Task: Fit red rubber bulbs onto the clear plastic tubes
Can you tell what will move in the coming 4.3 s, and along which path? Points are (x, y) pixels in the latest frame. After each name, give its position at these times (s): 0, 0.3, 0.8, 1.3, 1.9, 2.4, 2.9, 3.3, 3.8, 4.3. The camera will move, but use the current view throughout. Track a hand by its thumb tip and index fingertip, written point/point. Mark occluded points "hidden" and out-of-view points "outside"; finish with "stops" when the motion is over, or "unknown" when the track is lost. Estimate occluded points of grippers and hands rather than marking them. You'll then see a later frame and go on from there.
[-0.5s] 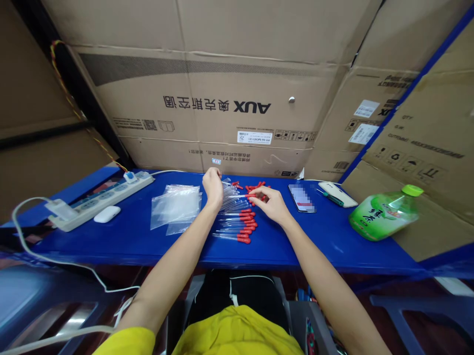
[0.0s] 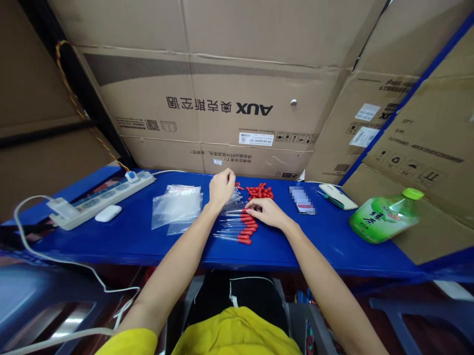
clear plastic tube: hidden hidden (239, 204) (247, 186) (243, 191) stops
red rubber bulb: hidden hidden hidden (263, 186) (262, 189) (258, 195) (258, 192) (254, 190) stops
left hand: (233, 174)/(235, 181) (247, 201)/(247, 201) (248, 206)/(247, 205) (252, 179)/(251, 185) (235, 172)/(253, 187) (225, 171)/(239, 186) (222, 170)/(236, 185) (222, 171)/(235, 185) (225, 170)/(238, 185) (224, 171)/(240, 186)
right hand: (248, 212)/(246, 211) (252, 205)/(249, 206) (254, 204)/(252, 204) (265, 188)/(264, 189) (263, 188)/(261, 188) (259, 196)/(263, 195) (260, 194)/(262, 192) (254, 196)/(252, 191) (254, 194)/(252, 193) (255, 192)/(253, 194)

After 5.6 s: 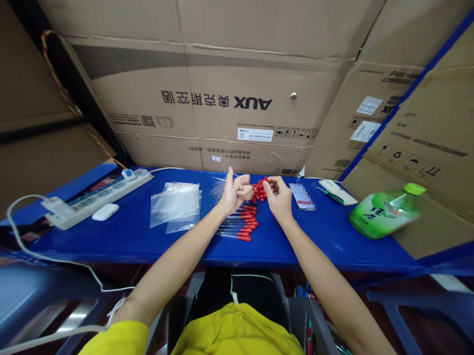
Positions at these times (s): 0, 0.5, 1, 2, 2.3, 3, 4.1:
red rubber bulb: (265, 181) (255, 186) stops
left hand: (230, 167)/(243, 187) (222, 166)/(237, 183) (228, 168)/(239, 184) (229, 168)/(236, 185) (243, 171)/(238, 186) stops
right hand: (266, 184)/(265, 184) (255, 190)/(252, 190) (257, 190)/(254, 193) (256, 190)/(252, 193) (257, 189)/(255, 194) (258, 191)/(255, 192) (258, 188)/(255, 188)

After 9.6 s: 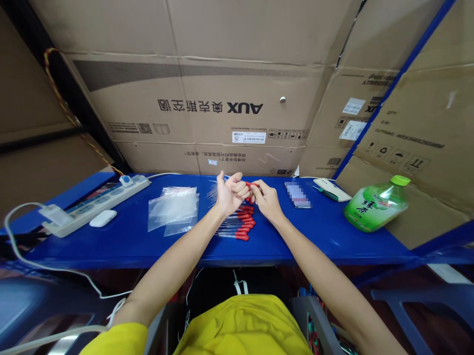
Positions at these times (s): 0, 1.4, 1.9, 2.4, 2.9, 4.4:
clear plastic tube: (236, 186) (238, 182) (229, 209) (230, 209) (230, 209) hidden
red rubber bulb: (250, 185) (256, 187) (245, 209) (248, 209) (248, 209) hidden
red rubber bulb: hidden hidden hidden (267, 187) (267, 187) (253, 188)
left hand: (225, 170)/(234, 183) (225, 170)/(231, 176) (241, 200)/(242, 201) (241, 203)/(242, 204) (243, 190)/(243, 192) (251, 188)/(246, 188)
right hand: (252, 187)/(249, 190) (254, 187)/(252, 188) (243, 210)/(245, 210) (269, 189)/(266, 184) (268, 193)/(266, 189) (253, 188)/(252, 191)

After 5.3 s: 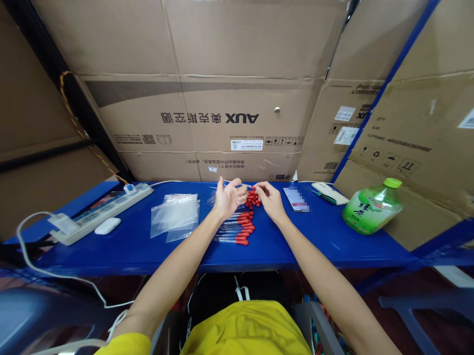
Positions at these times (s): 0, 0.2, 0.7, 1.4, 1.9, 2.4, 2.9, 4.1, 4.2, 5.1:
red rubber bulb: (255, 187) (255, 187) (252, 187) (251, 189) (248, 190) stops
right hand: (257, 188)/(254, 188) (255, 190)/(255, 187) (253, 190)/(252, 187) (251, 191)/(253, 191) stops

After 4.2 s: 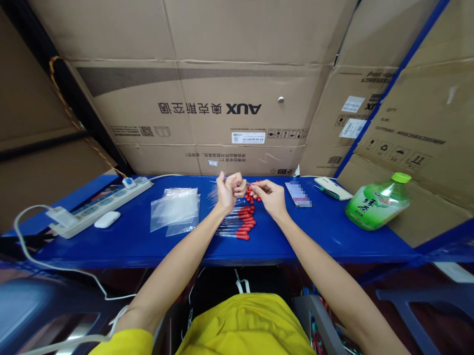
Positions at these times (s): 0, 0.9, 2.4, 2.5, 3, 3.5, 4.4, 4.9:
left hand: (223, 169)/(234, 184) (223, 170)/(232, 186) (223, 170)/(229, 185) (223, 170)/(229, 185) (238, 170)/(238, 184) (244, 176)/(247, 179) (245, 177)/(247, 183) (243, 175)/(244, 180)

